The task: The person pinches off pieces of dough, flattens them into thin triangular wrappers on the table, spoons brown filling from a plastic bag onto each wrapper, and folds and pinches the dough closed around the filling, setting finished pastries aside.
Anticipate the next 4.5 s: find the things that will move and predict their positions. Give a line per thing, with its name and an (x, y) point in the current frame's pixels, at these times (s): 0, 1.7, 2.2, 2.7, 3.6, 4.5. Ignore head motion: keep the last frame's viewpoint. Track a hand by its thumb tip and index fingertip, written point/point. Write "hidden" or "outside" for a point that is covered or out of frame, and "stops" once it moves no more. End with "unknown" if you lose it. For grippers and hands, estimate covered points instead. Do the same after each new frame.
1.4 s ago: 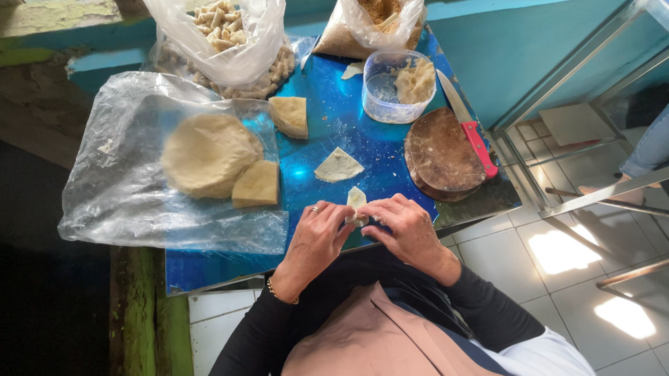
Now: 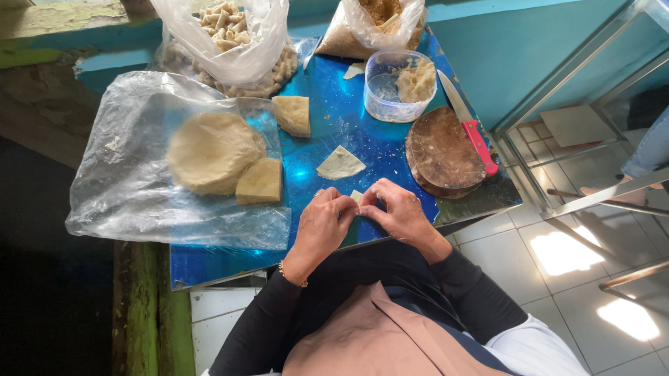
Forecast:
thin dough wrapper pastry: (356, 201) (354, 169) hidden hidden hidden hidden
left hand: (355, 209)/(352, 210) (339, 174)/(344, 182) (332, 182)/(329, 167) (339, 194)/(337, 174) (356, 200)/(348, 175) (353, 200)/(348, 178)
right hand: (363, 210)/(368, 205) (363, 169)/(361, 163) (306, 40)/(289, 19) (360, 161)/(339, 152) (435, 107)/(432, 100) (422, 117)/(421, 101)

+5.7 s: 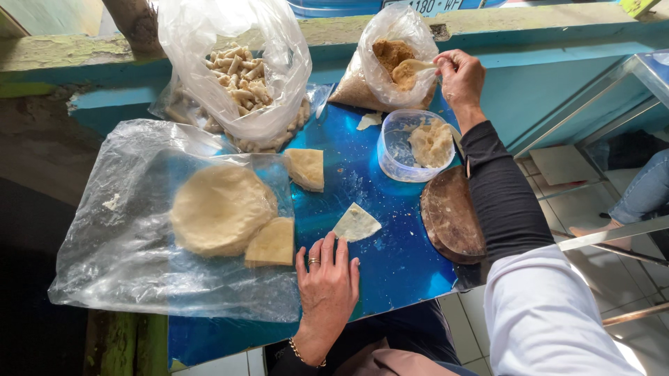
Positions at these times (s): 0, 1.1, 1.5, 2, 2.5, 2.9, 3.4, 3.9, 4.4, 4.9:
thin dough wrapper pastry: (356, 223) (356, 223) (356, 223) (356, 223) (356, 223) (356, 223) (353, 214) (355, 217) (354, 217) (349, 205)
small white plastic spoon: (416, 67) (367, 204) (365, 207) (377, 195) (404, 70) stops
left hand: (355, 262)/(342, 238) (336, 221)/(349, 201) (336, 225)/(348, 205) (328, 216)/(329, 209) (333, 222)/(329, 225) (332, 213)/(328, 213) (332, 207)/(325, 205) (341, 210)/(337, 199) (347, 215)/(341, 207) (339, 196)/(339, 197)
right hand: (440, 58)/(435, 62) (383, 192)/(376, 188) (385, 196)/(376, 191) (402, 180)/(396, 177) (419, 48)/(417, 50) (382, 163)/(383, 164) (367, 205)/(374, 201) (361, 204)/(365, 197) (353, 222)/(352, 208) (347, 202)/(349, 196)

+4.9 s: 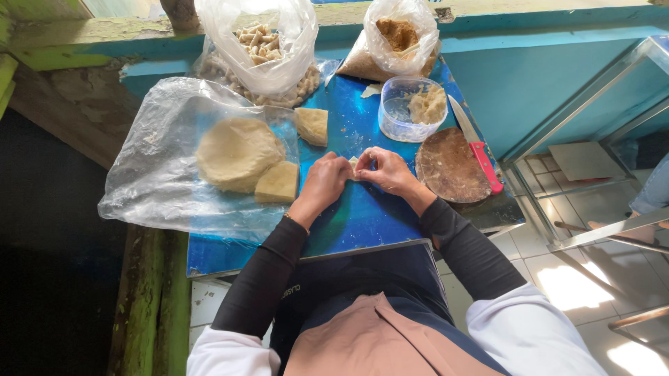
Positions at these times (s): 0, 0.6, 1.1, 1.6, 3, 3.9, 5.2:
right hand: (355, 175)/(358, 171) (355, 173)/(358, 167) (357, 174)/(359, 170) (362, 177)/(364, 172) (362, 176)/(364, 171) (359, 176)/(361, 163) (324, 119)/(327, 117)

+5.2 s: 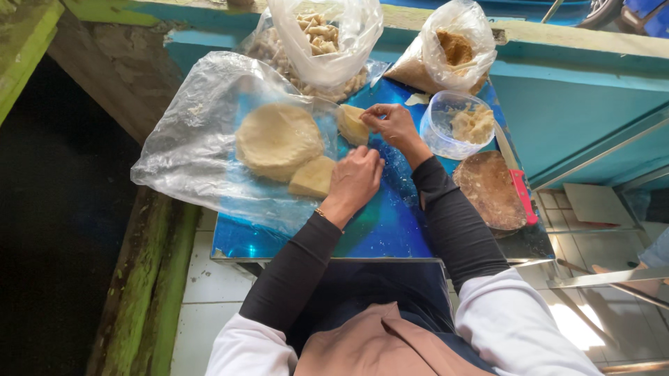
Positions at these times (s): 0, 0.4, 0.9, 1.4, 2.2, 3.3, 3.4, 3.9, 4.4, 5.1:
thin dough wrapper pastry: hidden (359, 115) (389, 168) (410, 199) (411, 205) stops
left hand: (381, 163)/(373, 165) (361, 164)/(365, 145) (360, 156)/(366, 144) (377, 201)/(379, 194) (391, 218)/(382, 213) (376, 207)/(379, 203) (376, 206)/(381, 202) (378, 205)/(382, 202) (377, 207)/(375, 205) (377, 223)/(375, 220)
right hand: (359, 119)/(362, 117) (360, 106)/(361, 108) (411, 167)/(402, 165) (425, 205)/(417, 197) (448, 190)/(447, 173) (421, 197)/(393, 184) (424, 193)/(396, 180) (428, 200)/(401, 194) (466, 97)/(458, 86) (483, 61)/(481, 64)

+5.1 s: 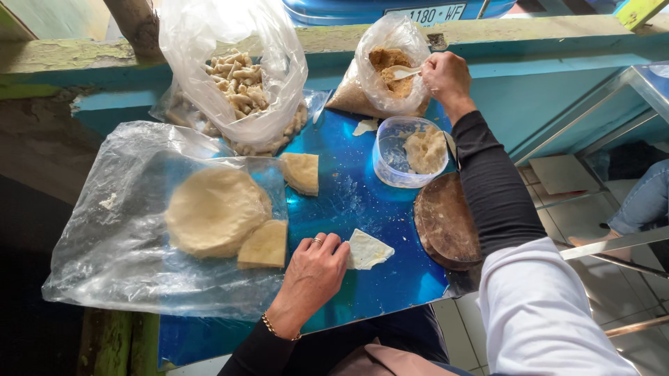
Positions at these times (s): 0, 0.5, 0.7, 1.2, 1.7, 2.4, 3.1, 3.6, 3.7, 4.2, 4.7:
thin dough wrapper pastry: (367, 251) (367, 251) (367, 251) (367, 251) (367, 251) (367, 251) (364, 250) (361, 244) (363, 245) (362, 245) (354, 235)
small white plastic spoon: (406, 73) (405, 94) (387, 177) (376, 233) (374, 238) (419, 98) (403, 84) stops
left hand: (344, 258)/(341, 256) (336, 243)/(340, 232) (336, 238)/(340, 227) (343, 247)/(359, 234) (339, 238)/(345, 231) (347, 249)/(347, 242) (340, 251)/(330, 246) (340, 239)/(332, 236) (344, 240)/(338, 235) (349, 249)/(347, 244) (345, 231)/(340, 228)
right hand: (423, 63)/(423, 65) (431, 93)/(426, 99) (415, 164)/(413, 165) (396, 222)/(390, 216) (402, 234)/(388, 225) (452, 99)/(447, 100) (384, 229)/(388, 227) (370, 233)/(375, 225) (368, 235)/(372, 223) (361, 256)/(357, 237) (351, 233)/(354, 226)

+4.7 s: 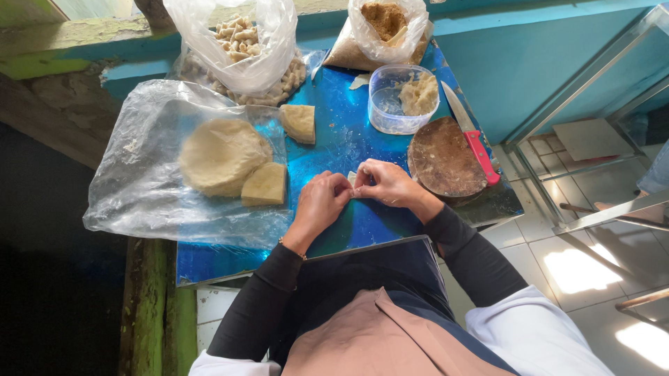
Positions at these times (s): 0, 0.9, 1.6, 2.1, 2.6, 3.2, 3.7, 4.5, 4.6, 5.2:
thin dough wrapper pastry: (353, 185) (356, 185) (352, 178) (352, 175) (350, 153) hidden hidden hidden hidden hidden
thin dough wrapper pastry: hidden hidden hidden hidden hidden hidden (312, 106) (361, 187) (361, 186) (370, 191)
left hand: (350, 191)/(346, 188) (351, 183)/(346, 182) (351, 177)/(347, 175) (354, 179)/(350, 172) (334, 149)/(339, 140) (338, 157)/(341, 152) (328, 157)/(323, 129) (346, 189)/(349, 186) stops
right hand: (355, 193)/(359, 186) (361, 190)/(361, 183) (360, 185)/(362, 179) (364, 177)/(363, 173) (357, 147)/(356, 139) (297, 94)/(297, 84) (317, 92)/(317, 96) (386, 197)/(371, 191) (387, 198)/(370, 189) (445, 118)/(443, 108)

